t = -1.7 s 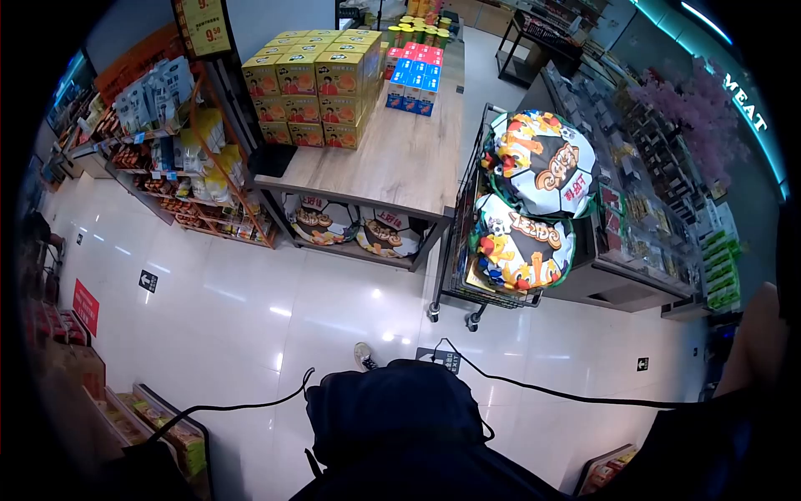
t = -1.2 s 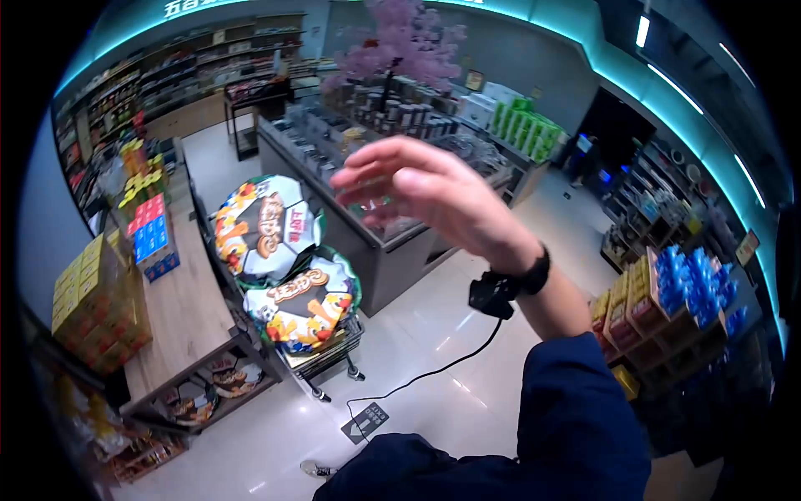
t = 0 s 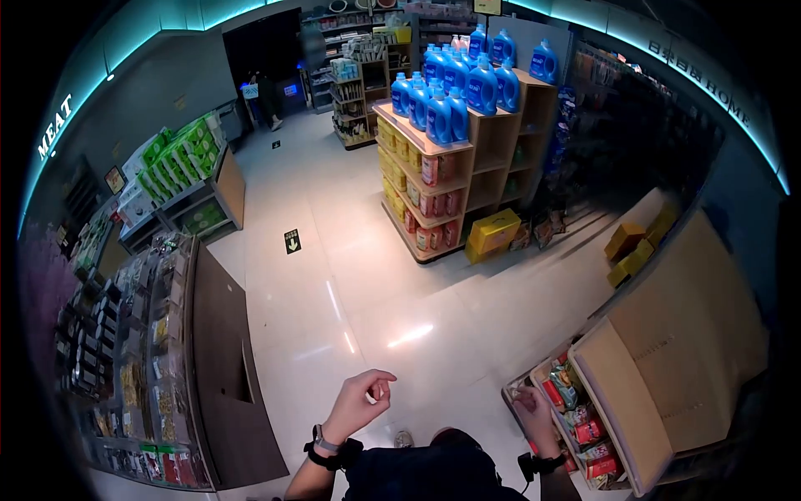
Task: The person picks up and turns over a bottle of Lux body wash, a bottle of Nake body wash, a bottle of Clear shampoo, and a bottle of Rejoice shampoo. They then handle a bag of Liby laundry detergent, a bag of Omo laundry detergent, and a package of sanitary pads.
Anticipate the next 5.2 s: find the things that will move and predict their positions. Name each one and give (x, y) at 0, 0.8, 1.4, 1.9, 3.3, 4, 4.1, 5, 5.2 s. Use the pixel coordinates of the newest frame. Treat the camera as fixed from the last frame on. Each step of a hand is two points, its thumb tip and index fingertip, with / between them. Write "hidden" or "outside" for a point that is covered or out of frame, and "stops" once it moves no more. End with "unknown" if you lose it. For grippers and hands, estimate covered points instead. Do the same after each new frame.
purple and white Lux body wash bottle: hidden hidden hidden hidden (702, 197) (702, 197) (702, 197) (698, 178) (692, 174)
left hand: (386, 393)/(393, 379) (504, 207)/(508, 203) (551, 148)/(554, 145) (576, 135)/(582, 135) (643, 145)/(646, 145) (665, 153)/(667, 153) (668, 151)/(670, 151) (693, 167)/(694, 167) (690, 167)/(694, 171)
right hand: (514, 400)/(519, 388) (563, 236)/(566, 229) (597, 221)/(599, 217) (603, 169)/(603, 165) (662, 170)/(662, 171) (700, 187)/(704, 192) (701, 189)/(706, 195) (699, 172)/(701, 175) (696, 169)/(697, 172)

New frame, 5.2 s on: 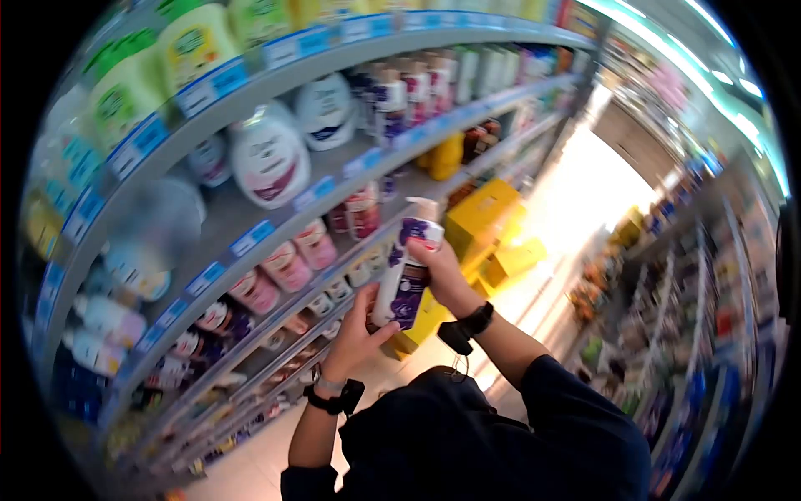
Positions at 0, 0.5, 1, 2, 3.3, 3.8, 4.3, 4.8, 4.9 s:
purple and white Lux body wash bottle: (408, 269) (503, 393) (490, 494) (407, 466) (367, 356) (294, 359) (269, 354) (293, 335) (304, 327)
left hand: (393, 320)/(382, 285) (499, 409)/(506, 396) (496, 498)/(497, 496) (414, 478)/(418, 460) (350, 339)/(372, 340) (279, 347)/(281, 338) (258, 344)/(256, 334) (288, 324)/(284, 316) (299, 316)/(293, 307)
right hand: (410, 242)/(410, 232) (522, 415)/(504, 399) outside outside/(408, 496) (373, 387)/(372, 370) (307, 385)/(308, 366) (276, 368)/(278, 354) (302, 341)/(300, 330) (327, 323)/(327, 305)

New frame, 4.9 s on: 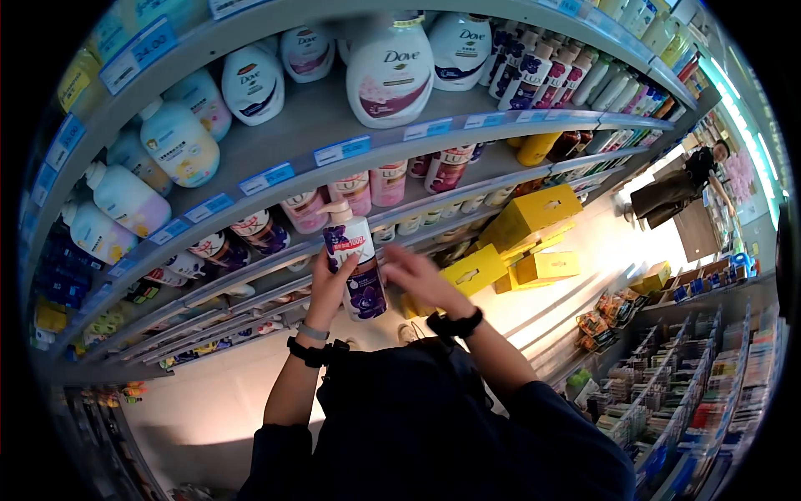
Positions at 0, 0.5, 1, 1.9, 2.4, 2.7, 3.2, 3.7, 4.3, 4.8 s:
purple and white Lux body wash bottle: (354, 264) (410, 252) (449, 221) (491, 154) stops
magenta and white Lux body wash bottle: (447, 169) (447, 169) (447, 169) (447, 169) (447, 169) (451, 168) (452, 199) (424, 262) (384, 375) (373, 427)
left hand: (354, 252)/(349, 239) (413, 243)/(399, 225) (443, 216)/(435, 204) (375, 257)/(381, 246) (362, 286)/(365, 274) (357, 294)/(360, 280) (373, 297)/(373, 283) (435, 294)/(416, 272) (401, 406)/(384, 384) (347, 440)/(401, 438)
right hand: (385, 269)/(385, 249) (523, 234)/(542, 196) (442, 256)/(457, 205) (476, 152)/(496, 130) (492, 159)/(511, 146) (445, 160)/(461, 141) (442, 209)/(449, 173) (436, 252)/(426, 238) (383, 383)/(373, 361) (402, 447)/(365, 421)

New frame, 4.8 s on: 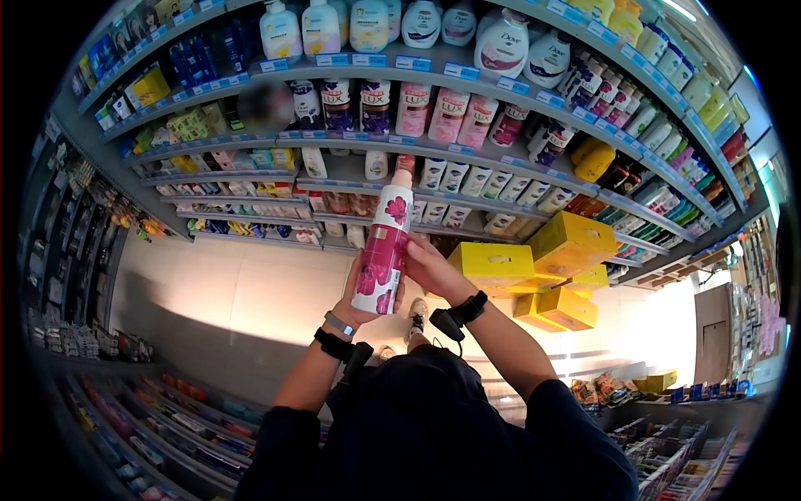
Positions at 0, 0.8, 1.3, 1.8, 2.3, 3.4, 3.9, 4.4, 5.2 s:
magenta and white Lux body wash bottle: (384, 248) (406, 259) (427, 242) (473, 214) (513, 169) (513, 136) (520, 134) stops
left hand: (356, 243)/(403, 264) (373, 240)/(423, 262) (417, 259)/(435, 256) (459, 205)/(480, 226) (486, 177)/(496, 185) (453, 164)/(461, 168) (468, 170)/(470, 173) (479, 179)/(483, 182) (450, 175)/(454, 176)
right hand: (410, 238)/(386, 223) (438, 226)/(406, 204) (457, 195)/(435, 198) (495, 177)/(486, 179) (532, 141)/(523, 144) (533, 115)/(528, 110) (531, 118)/(528, 114) (529, 125)/(528, 120) (604, 153)/(618, 156)

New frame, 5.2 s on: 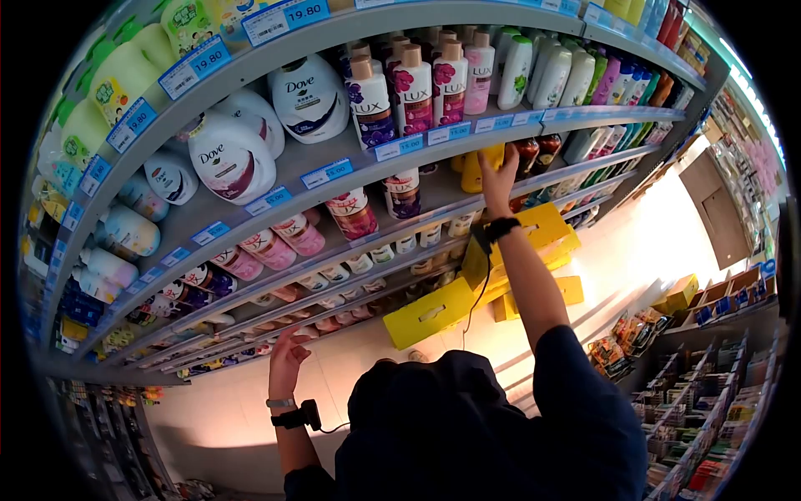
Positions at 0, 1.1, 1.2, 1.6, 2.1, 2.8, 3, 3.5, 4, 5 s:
yellow pump bottle of body wash: (482, 169) (423, 280) (399, 308) (383, 354) (438, 448) (531, 400) (593, 351) (655, 286) (665, 276) (697, 304)
left hand: (287, 335)/(296, 324) (340, 349)/(323, 319) (388, 351)/(363, 316) (396, 381)/(379, 355) (441, 470)/(433, 443) (514, 416)/(508, 389) (583, 382)/(578, 354) (649, 316)/(640, 291) (659, 295)/(652, 279) (684, 319)/(684, 295)
right hand: (481, 150)/(507, 140) (449, 238)/(449, 238) (427, 258)/(425, 257) (402, 339)/(396, 326) (457, 437)/(455, 446) (565, 390)/(562, 398) (631, 307)/(624, 331) (680, 247)/(676, 270) (687, 241)/(684, 263) (710, 300)/(707, 311)

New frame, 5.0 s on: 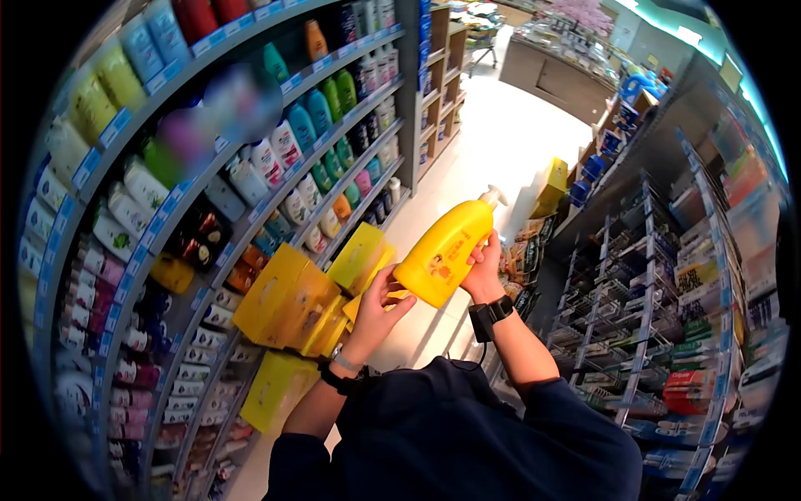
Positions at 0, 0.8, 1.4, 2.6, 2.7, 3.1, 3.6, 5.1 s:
yellow pump bottle of body wash: (446, 252) (206, 323) (183, 317) (180, 282) stops
left hand: (415, 296)/(401, 263) (219, 330)/(197, 308) (195, 323)/(180, 305) (183, 287)/(160, 280) (186, 288)/(162, 283) (237, 281)/(206, 278) (325, 234)/(310, 223) (328, 96)/(309, 92)
right hand: (485, 220)/(484, 241) (196, 321)/(199, 304) (180, 323)/(178, 303) (252, 291)/(253, 281) (270, 289)/(271, 280) (370, 256)/(367, 252) (452, 183)/(446, 183) (423, 83)/(420, 87)

